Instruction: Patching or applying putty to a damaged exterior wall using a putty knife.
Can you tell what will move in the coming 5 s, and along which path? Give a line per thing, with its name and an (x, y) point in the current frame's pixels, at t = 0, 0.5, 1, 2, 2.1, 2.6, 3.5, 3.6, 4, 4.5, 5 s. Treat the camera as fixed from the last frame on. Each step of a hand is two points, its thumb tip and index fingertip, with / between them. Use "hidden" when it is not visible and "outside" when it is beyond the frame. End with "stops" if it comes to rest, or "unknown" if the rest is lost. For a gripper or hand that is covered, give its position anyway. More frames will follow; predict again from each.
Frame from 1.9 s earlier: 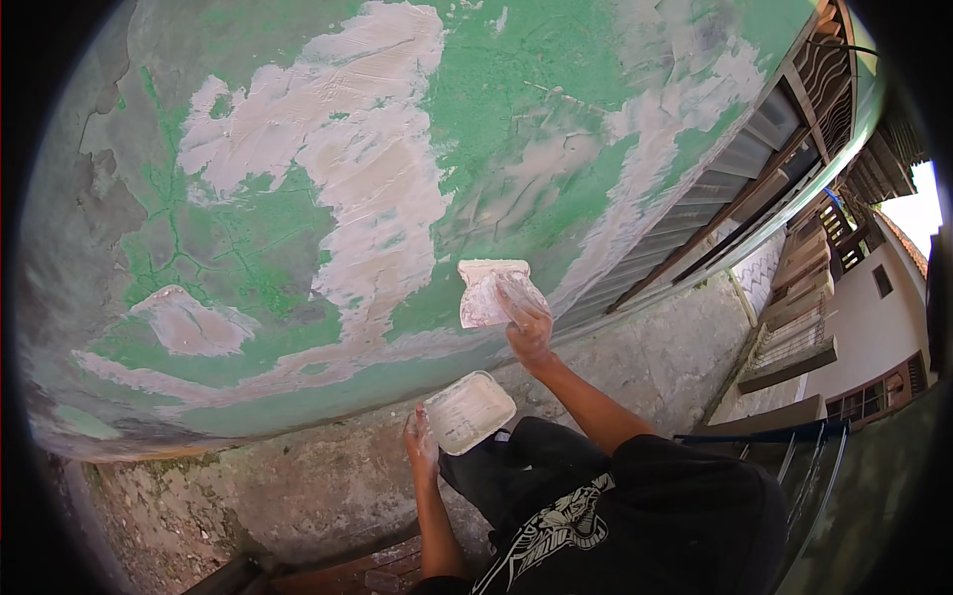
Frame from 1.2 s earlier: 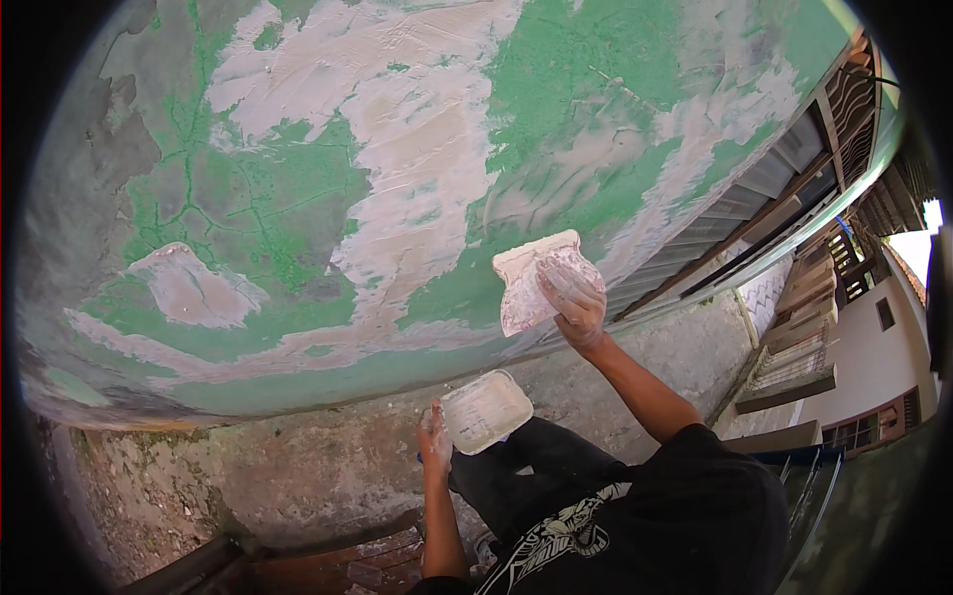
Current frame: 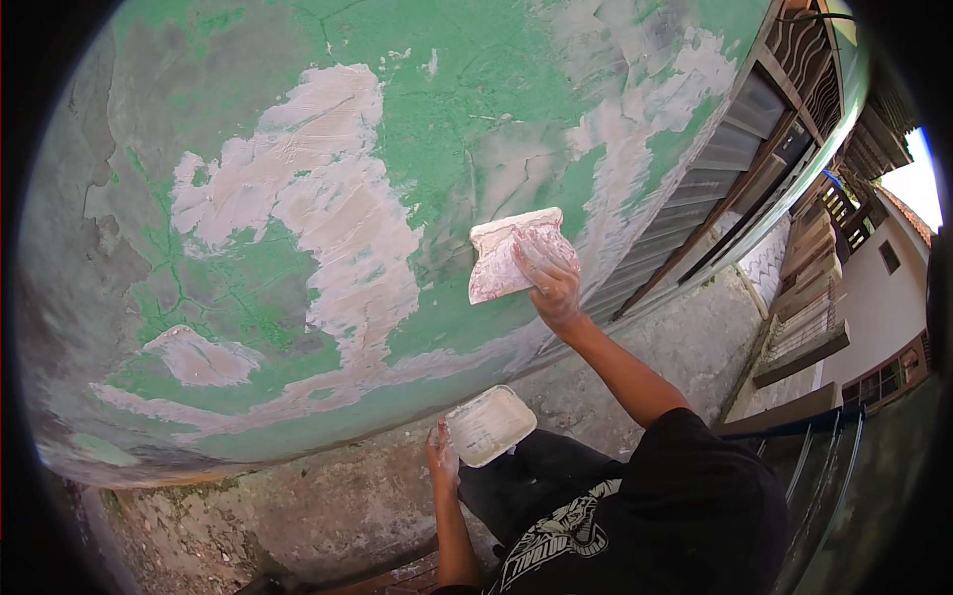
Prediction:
wide pink putty scraper: (518, 254) (504, 175) (527, 277) (532, 198) (515, 208) (501, 342) (483, 320) (491, 331) (539, 204) (483, 339) (470, 406)
rectangular plastic putty tray: (490, 425) (495, 427) (492, 430) (491, 429) (491, 430) (485, 434) (480, 441) (477, 444) (481, 437) (456, 438) (464, 397)
left hand: (438, 420)/(456, 427) (445, 417)/(456, 426) (440, 421)/(453, 430) (439, 422)/(452, 430) (439, 424)/(453, 429) (434, 427)/(449, 435) (427, 436)/(445, 443) (425, 440)/(442, 446) (427, 431)/(442, 437) (403, 434)/(418, 438) (398, 374)/(420, 382)
right hand: (543, 276)/(519, 243) (531, 205)/(500, 164) (542, 290)/(524, 266) (552, 228)/(532, 192) (536, 236)/(513, 203) (519, 352)/(501, 331) (499, 335)/(482, 312) (508, 341)/(493, 318) (551, 243)/(546, 195) (507, 364)/(486, 331) (504, 408)/(478, 399)

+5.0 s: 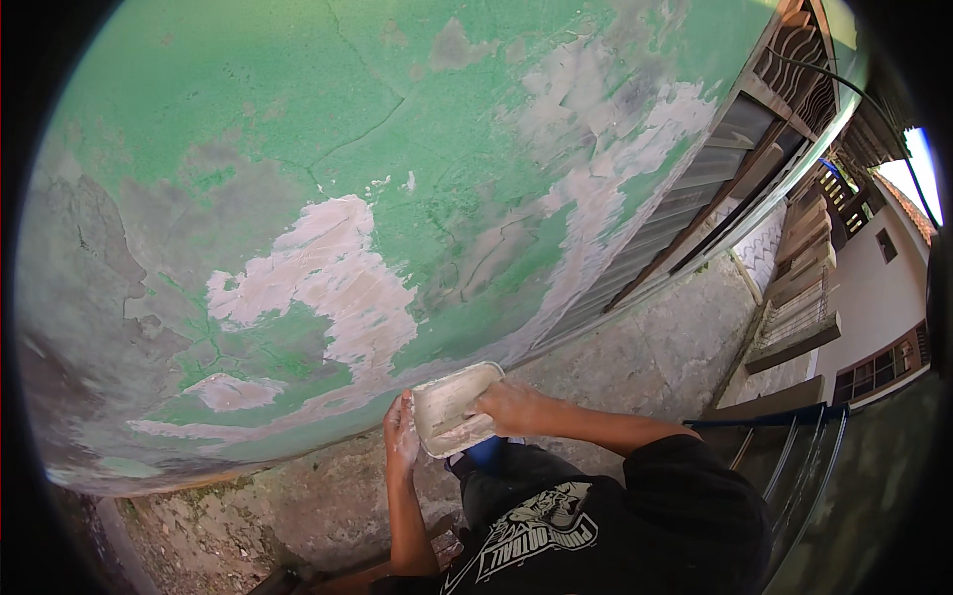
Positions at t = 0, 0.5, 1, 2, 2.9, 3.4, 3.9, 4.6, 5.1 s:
wide pink putty scraper: (463, 418) (471, 419) (467, 422) (466, 429) (456, 407) (446, 414) (434, 407) (387, 149) (437, 201)
rectangular plastic putty tray: (459, 409) (462, 397) (462, 399) (470, 416) (465, 407) (450, 401) (439, 391) (443, 376) (434, 387)
left hand: (403, 394)/(421, 397) (398, 377)/(422, 380) (393, 379)/(423, 386) (396, 398)/(426, 398) (390, 393)/(420, 390) (375, 389)/(406, 386) (356, 370)/(390, 371) (358, 359)/(392, 359) (352, 375)/(384, 372)
right hand: (491, 419)/(470, 411) (503, 418)/(477, 410) (499, 410)/(479, 400) (502, 423)/(480, 411) (497, 416)/(480, 407) (491, 415)/(464, 409) (470, 400)/(446, 394) (431, 197)/(358, 172) (469, 233)/(408, 210)

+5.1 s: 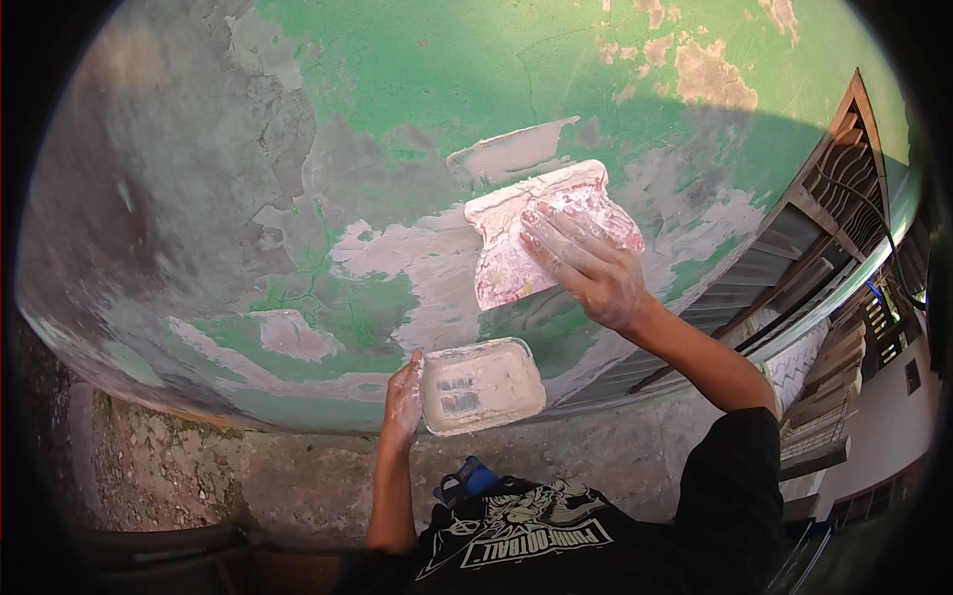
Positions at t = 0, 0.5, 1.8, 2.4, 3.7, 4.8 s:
wide pink putty scraper: (545, 232) (529, 251) (455, 242) (475, 244) (539, 251) (550, 186)
rectangular plastic putty tray: (481, 387) (480, 390) (472, 416) (472, 422) (477, 426) (478, 427)
left hand: (417, 353)/(441, 362) (418, 363)/(441, 369) (416, 387)/(437, 392) (415, 399)/(435, 403) (420, 403)/(439, 409) (427, 400)/(444, 408)
right hand: (559, 262)/(526, 231) (535, 280)/(515, 250) (483, 288)/(469, 223) (492, 282)/(470, 231) (547, 281)/(521, 253) (568, 223)/(537, 182)

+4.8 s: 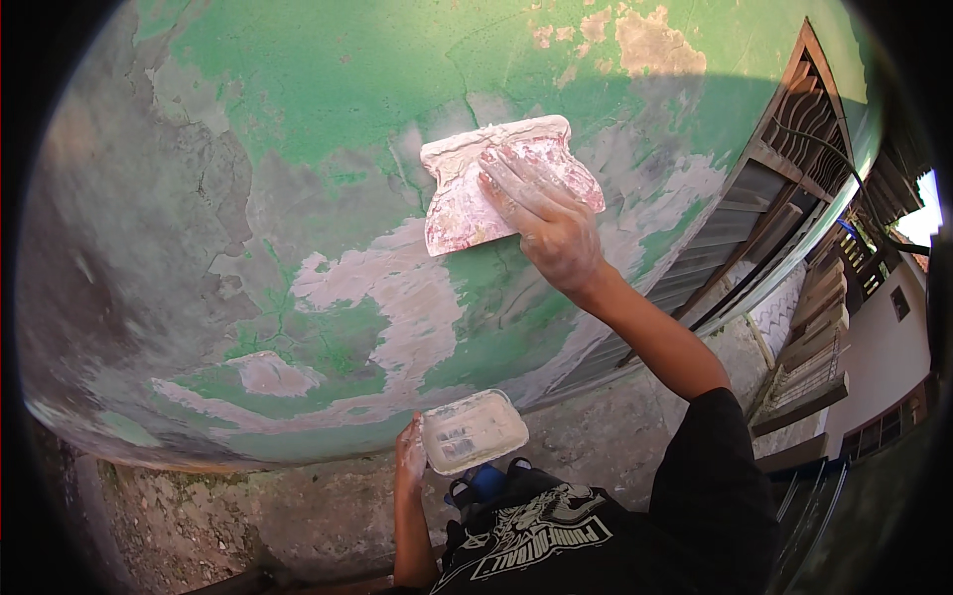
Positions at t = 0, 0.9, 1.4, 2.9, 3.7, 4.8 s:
wide pink putty scraper: (503, 183) (486, 225) (426, 194) (522, 199) (500, 384) (494, 420)
rectangular plastic putty tray: (474, 431) (477, 437) (476, 438) (482, 425) (508, 415) (502, 413)
left hand: (417, 414)/(436, 419) (421, 423)/(439, 424) (417, 422)/(437, 426) (428, 405)/(446, 412) (447, 384)/(470, 389) (441, 387)/(467, 391)
right hand: (527, 218)/(489, 181) (502, 256)/(470, 227) (448, 239)/(408, 205) (530, 228)/(505, 197) (528, 395)/(506, 376) (521, 420)/(498, 402)

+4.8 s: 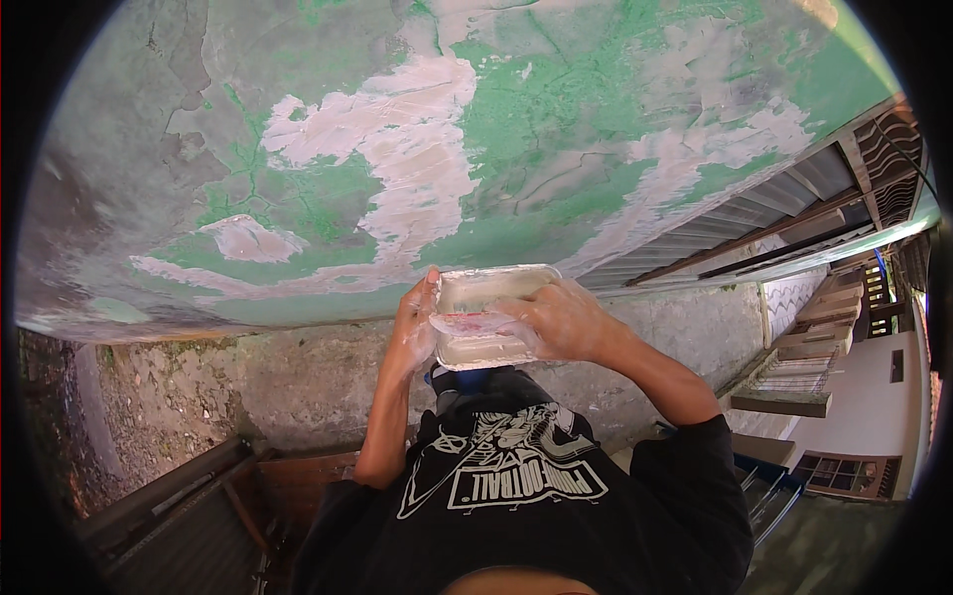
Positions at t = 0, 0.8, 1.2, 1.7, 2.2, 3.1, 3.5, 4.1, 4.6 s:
wide pink putty scraper: (484, 323) (498, 296) (497, 304) (508, 276) (507, 283) (489, 328) (484, 327) (470, 299) (512, 258)
rectangular plastic putty tray: (496, 315) (499, 317) (503, 314) (511, 314) (512, 309) (497, 300) (487, 295) (474, 282) (488, 286)
left hand: (431, 272)/(461, 281) (433, 272)/(462, 285) (437, 273)/(463, 283) (447, 271)/(473, 285) (446, 271)/(472, 277) (421, 261)/(452, 274) (415, 260)/(443, 273) (406, 247)/(434, 261) (409, 237)/(439, 249)
right hand: (515, 330)/(493, 303) (523, 315)/(508, 290) (522, 316)/(507, 296) (529, 299)/(509, 274) (538, 309)/(507, 285) (527, 326)/(505, 314) (528, 322)/(503, 308) (503, 299)/(483, 278) (535, 276)/(516, 242)

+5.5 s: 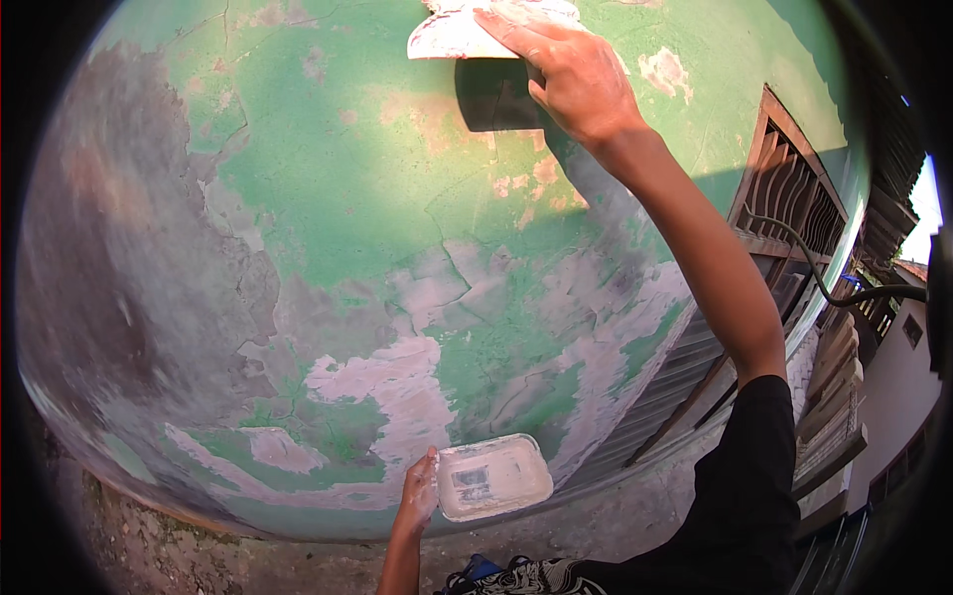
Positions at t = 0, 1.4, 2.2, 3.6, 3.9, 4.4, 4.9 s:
wide pink putty scraper: (488, 25) (571, 28) (577, 66) (416, 224) (502, 127) (437, 212) (436, 199)
rectangular plastic putty tray: (493, 476) (516, 501) (519, 509) (505, 511) (507, 514) (496, 512) (508, 513)
left hand: (429, 450)/(453, 458) (458, 478)/(479, 488) (462, 484)/(482, 491) (448, 488)/(469, 497) (452, 493)/(472, 501) (442, 492)/(463, 500) (454, 491)/(475, 499)
right hand: (539, 66)/(496, 24) (593, 70)/(558, 31) (580, 108)/(556, 57) (455, 265)/(438, 197) (515, 190)/(524, 125) (476, 252)/(453, 187) (462, 236)/(438, 188)

